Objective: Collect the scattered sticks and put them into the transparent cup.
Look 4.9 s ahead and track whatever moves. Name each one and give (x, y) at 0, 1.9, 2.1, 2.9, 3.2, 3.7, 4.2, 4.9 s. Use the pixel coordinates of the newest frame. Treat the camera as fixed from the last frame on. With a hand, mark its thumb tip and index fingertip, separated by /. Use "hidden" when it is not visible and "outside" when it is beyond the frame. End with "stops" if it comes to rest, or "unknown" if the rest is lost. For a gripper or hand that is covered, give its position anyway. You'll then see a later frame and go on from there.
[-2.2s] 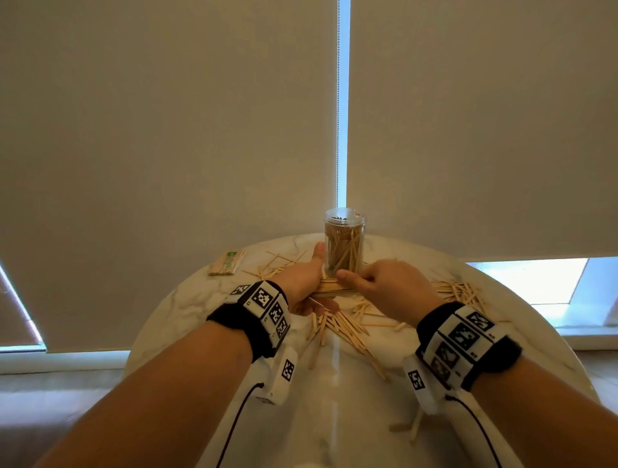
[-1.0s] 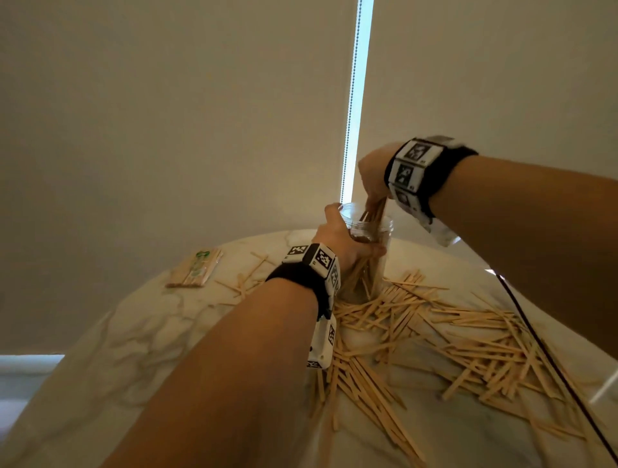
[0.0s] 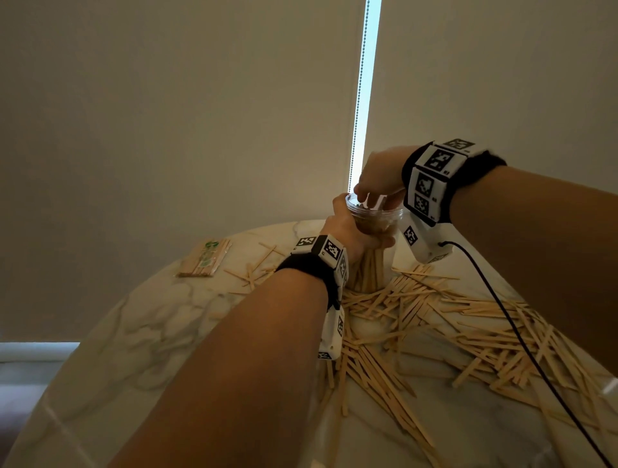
bundle of wooden sticks: (378, 379) hidden (387, 322) (383, 329) (364, 334) hidden hidden hidden

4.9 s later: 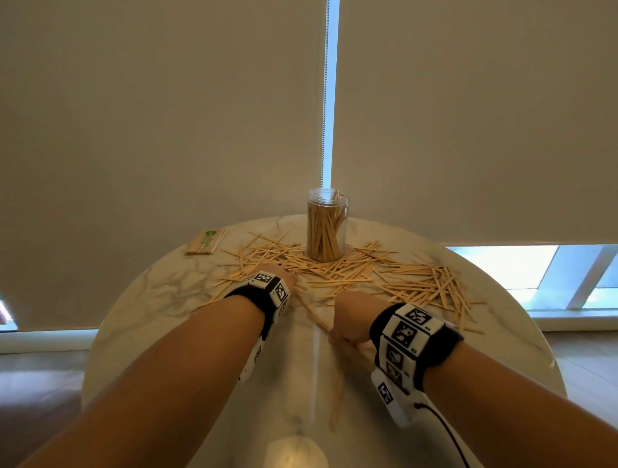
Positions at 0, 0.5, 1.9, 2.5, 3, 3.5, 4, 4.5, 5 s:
bundle of wooden sticks: hidden hidden (259, 258) hidden hidden hidden (267, 253) (295, 267) (271, 264)
a few thin wooden sticks: (328, 330) (354, 332) hidden (315, 371) (294, 336) (279, 309) (300, 297) hidden hidden
left hand: (292, 278)/(278, 279) (276, 297)/(268, 295) (266, 249)/(259, 281) (268, 310)/(256, 306) (232, 256)/(213, 271) (245, 293)/(240, 294) (267, 276)/(265, 273) (307, 262)/(310, 274) (281, 236)/(284, 257)
right hand: (331, 335)/(348, 334) (342, 313)/(351, 321) (329, 367)/(326, 328) (331, 364)/(343, 357) (315, 310)/(322, 320) (299, 317)/(309, 308) (319, 300)/(319, 310) (299, 284)/(296, 289) (293, 266)/(298, 250)

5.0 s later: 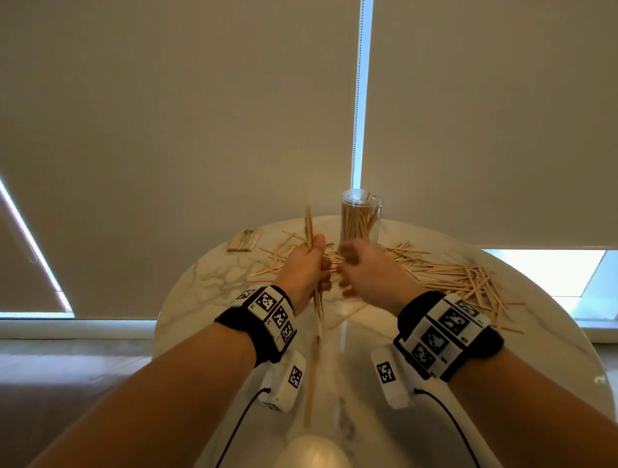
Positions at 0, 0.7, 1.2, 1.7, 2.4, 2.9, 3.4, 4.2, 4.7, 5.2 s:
bundle of wooden sticks: (313, 259) (296, 240) (317, 238) (342, 263) (379, 177) (370, 196) (373, 192) (361, 186) (370, 193) (367, 208)
left hand: (322, 233)/(325, 252) (297, 212)/(303, 222) (332, 232)/(331, 235) (341, 225)/(341, 255) (349, 208)/(331, 191) (371, 215)/(343, 196) stops
right hand: (334, 260)/(337, 247) (306, 278)/(330, 266) (322, 267)/(322, 278) (346, 270)/(359, 278) (382, 168)/(393, 173) (373, 188)/(378, 180) (377, 189)/(379, 179) (362, 175)/(367, 169) (370, 184)/(372, 177) (358, 195)/(362, 195)

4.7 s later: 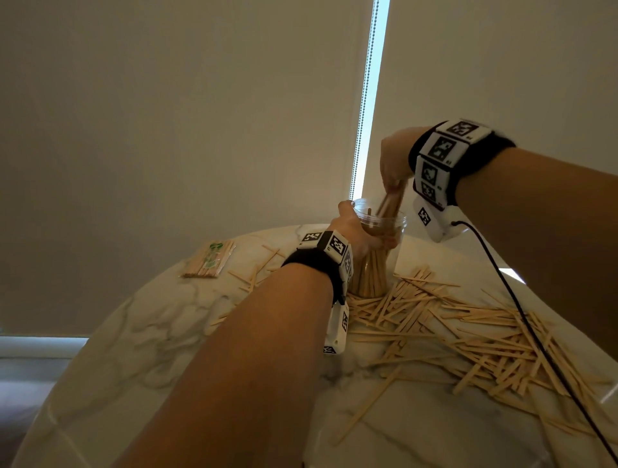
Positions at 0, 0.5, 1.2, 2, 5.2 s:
bundle of wooden sticks: (390, 205) (384, 225) hidden hidden hidden
thick bundle of wooden sticks: (505, 351) (505, 351) (505, 351) (505, 351) (427, 362)
left hand: (396, 241)/(353, 207) (394, 243)/(352, 207) (388, 245)/(351, 206) outside (319, 364)/(312, 368)
right hand: (392, 191)/(394, 182) (373, 206)/(377, 206) (362, 202)/(377, 206) (395, 416)/(382, 406) (423, 368)/(415, 376)

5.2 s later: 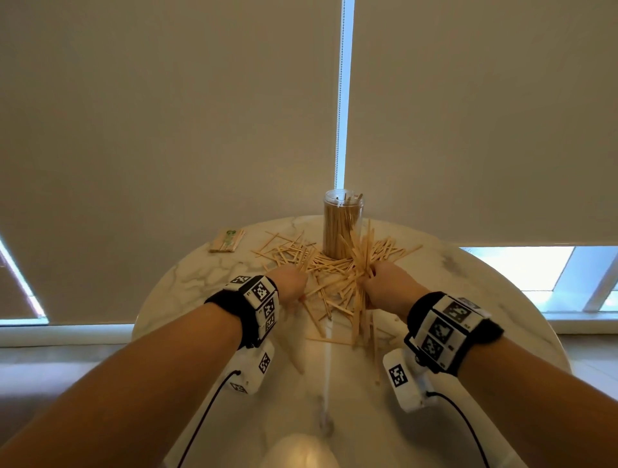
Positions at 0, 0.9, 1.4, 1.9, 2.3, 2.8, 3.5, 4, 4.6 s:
thick bundle of wooden sticks: (363, 278) (320, 256) (312, 262) (299, 233) (303, 243) (324, 270) (306, 244) (315, 254) (337, 268)
left hand: (301, 285)/(298, 291) (335, 224)/(331, 248) (322, 241)/(320, 250) (313, 213)/(313, 236) (326, 235)/(312, 258) (351, 265)/(340, 273) (316, 223)/(327, 251) (287, 184)/(297, 203) (340, 246)/(331, 264)
right hand: (359, 279)/(356, 286) (328, 261)/(322, 264) (318, 266)/(318, 274) (304, 295)/(312, 305) (338, 205)/(337, 209) (308, 217)/(313, 238) (309, 294)/(312, 288) (326, 279)/(333, 294) (324, 285)/(339, 282)

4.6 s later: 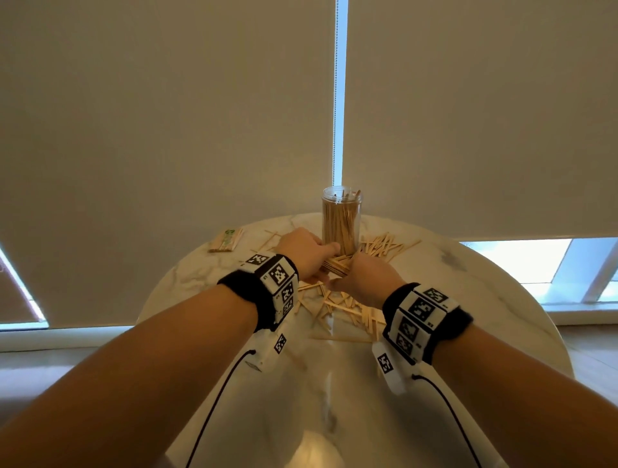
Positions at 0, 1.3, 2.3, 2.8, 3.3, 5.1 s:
thick bundle of wooden sticks: (337, 264) (349, 190) (348, 194) (346, 205) hidden hidden
left hand: (339, 242)/(330, 261) (353, 213)/(325, 190) (355, 215)/(324, 191) (353, 217)/(325, 189) (351, 218)/(325, 189) unknown
right hand: (324, 282)/(339, 278) (338, 189)/(352, 176) (325, 177)/(337, 186) (341, 191)/(338, 194) (340, 192)/(339, 193) unknown

